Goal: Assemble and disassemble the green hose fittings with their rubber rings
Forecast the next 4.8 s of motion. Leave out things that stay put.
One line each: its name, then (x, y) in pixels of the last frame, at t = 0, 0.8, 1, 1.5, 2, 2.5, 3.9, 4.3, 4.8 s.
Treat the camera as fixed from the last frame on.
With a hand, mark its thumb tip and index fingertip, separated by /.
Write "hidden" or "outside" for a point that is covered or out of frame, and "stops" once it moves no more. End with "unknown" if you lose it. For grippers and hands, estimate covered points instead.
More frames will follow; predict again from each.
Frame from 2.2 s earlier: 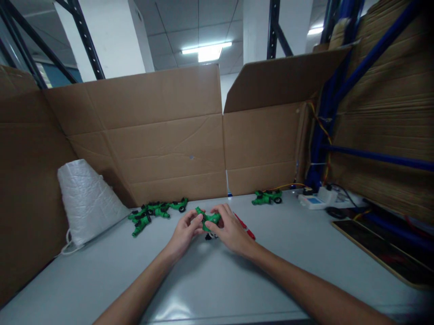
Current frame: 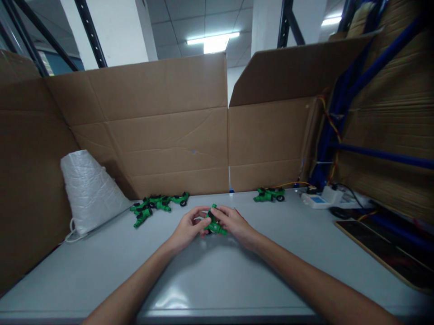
green hose fitting: (214, 223) (209, 227) (207, 227) (206, 227) (210, 224) (212, 224) (210, 227) (199, 217) (199, 217)
left hand: (211, 220)/(212, 211) (210, 217)/(210, 218) (209, 215)/(209, 218) (206, 213)/(203, 219) (208, 212)/(203, 219) (208, 215)/(204, 219) (212, 219)/(214, 216) (196, 205)/(199, 211) (200, 208)/(200, 209)
right hand: (211, 210)/(212, 217) (212, 209)/(212, 215) (212, 210)/(211, 213) (208, 216)/(209, 214) (213, 215)/(211, 208) (216, 216)/(213, 205) (212, 213)/(211, 214) (220, 213)/(218, 215) (214, 234)/(211, 229)

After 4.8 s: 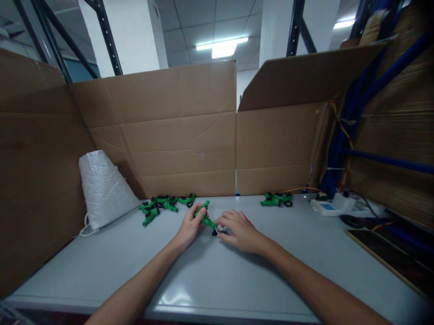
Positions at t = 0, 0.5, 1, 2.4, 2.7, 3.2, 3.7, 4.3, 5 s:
left hand: (207, 209)/(207, 210) (204, 205)/(204, 206) (202, 205)/(203, 208) (200, 204)/(197, 205) (198, 203)/(199, 206) (203, 206)/(202, 205) (213, 213)/(211, 210) (213, 215)/(211, 210) (215, 217)/(211, 212)
right hand: (220, 235)/(217, 230) (222, 234)/(222, 230) (217, 240)/(215, 233) (232, 225)/(230, 228) (233, 221)/(230, 226) (226, 215)/(223, 219) (223, 213)/(222, 208) stops

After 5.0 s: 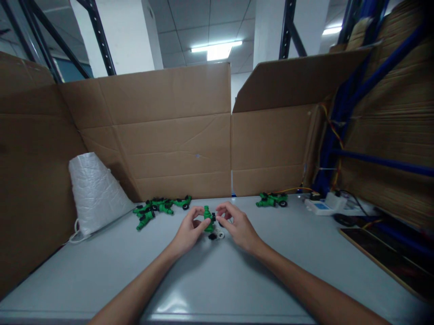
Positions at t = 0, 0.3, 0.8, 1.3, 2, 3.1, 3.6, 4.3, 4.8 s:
left hand: (211, 220)/(207, 215) (212, 222)/(206, 217) (214, 224)/(212, 219) (215, 224)/(212, 221) (213, 224)/(212, 221) (215, 226)/(212, 224) (214, 224)/(211, 220) (213, 225)/(211, 222) (210, 219)/(206, 215)
right hand: (220, 218)/(217, 212) (220, 217)/(218, 212) (219, 218)/(217, 211) (218, 219)/(216, 213) (217, 220)/(215, 215) (215, 222)/(215, 224) stops

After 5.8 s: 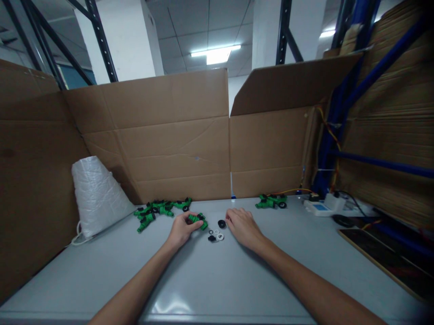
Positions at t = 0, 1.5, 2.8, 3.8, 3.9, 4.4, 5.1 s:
green hose fitting: (199, 220) (204, 224) (203, 221) (203, 222) (205, 223) (211, 228) (211, 230)
small black and white rings and seals: (215, 237) (215, 237) (213, 237) (226, 229) (228, 228) (230, 234) (231, 231)
left hand: (204, 222)/(198, 218) (201, 218)/(200, 222) (200, 224)/(201, 220) (202, 224)/(202, 222) (205, 226)/(204, 223) (211, 231)/(210, 229) (202, 227)/(207, 227)
right hand: (228, 220)/(228, 222) (232, 219)/(231, 218) (215, 235)/(212, 234) (227, 231)/(223, 233) (229, 230)/(224, 231) (226, 224)/(225, 221) (236, 207)/(235, 206)

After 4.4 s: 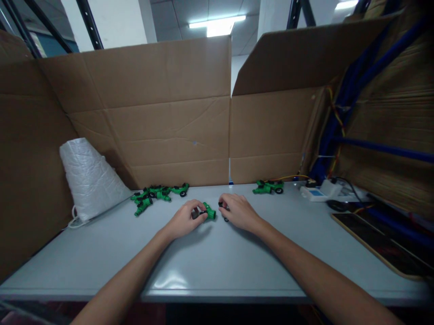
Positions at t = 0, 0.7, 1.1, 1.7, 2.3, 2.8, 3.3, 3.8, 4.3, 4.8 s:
green hose fitting: (207, 212) (207, 214) (208, 212) (208, 213) (207, 214) (207, 219) (214, 228) (218, 225) (218, 223) (221, 228)
purple-handled screwdriver: hidden (236, 216) (236, 216) (236, 216) (237, 218) (229, 207) (231, 187) (224, 190) (222, 196) (221, 200)
left hand: (207, 215)/(207, 213) (199, 212)/(203, 211) (201, 214)/(204, 213) (205, 211)/(203, 213) (205, 210)/(203, 213) (203, 218)/(202, 219) (212, 225)/(209, 227) (214, 221)/(213, 224) (213, 219)/(213, 221) (218, 227)/(216, 226)
right hand: (222, 208)/(221, 205) (233, 192)/(231, 192) (236, 192)/(236, 189) (241, 193)/(243, 195) (232, 204)/(234, 203) (232, 208)/(234, 208) (232, 193)/(232, 193) (227, 193)/(226, 194) (220, 191)/(223, 194) (217, 198)/(217, 200)

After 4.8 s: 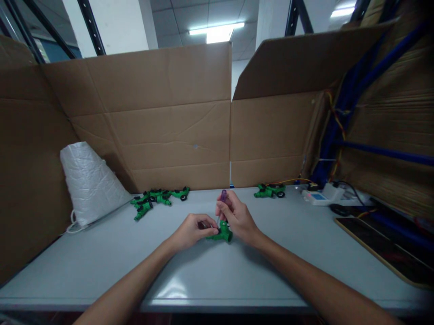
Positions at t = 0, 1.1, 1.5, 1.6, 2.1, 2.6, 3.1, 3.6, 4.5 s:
purple-handled screwdriver: (222, 204) (217, 208) stops
right hand: (219, 202)/(219, 204) (213, 210)/(214, 211) (211, 208)/(215, 208) (215, 203)/(213, 206) (214, 206)/(215, 206) (213, 207)/(213, 209) (215, 203)/(211, 210) (218, 200)/(211, 205) (213, 204)/(214, 209)

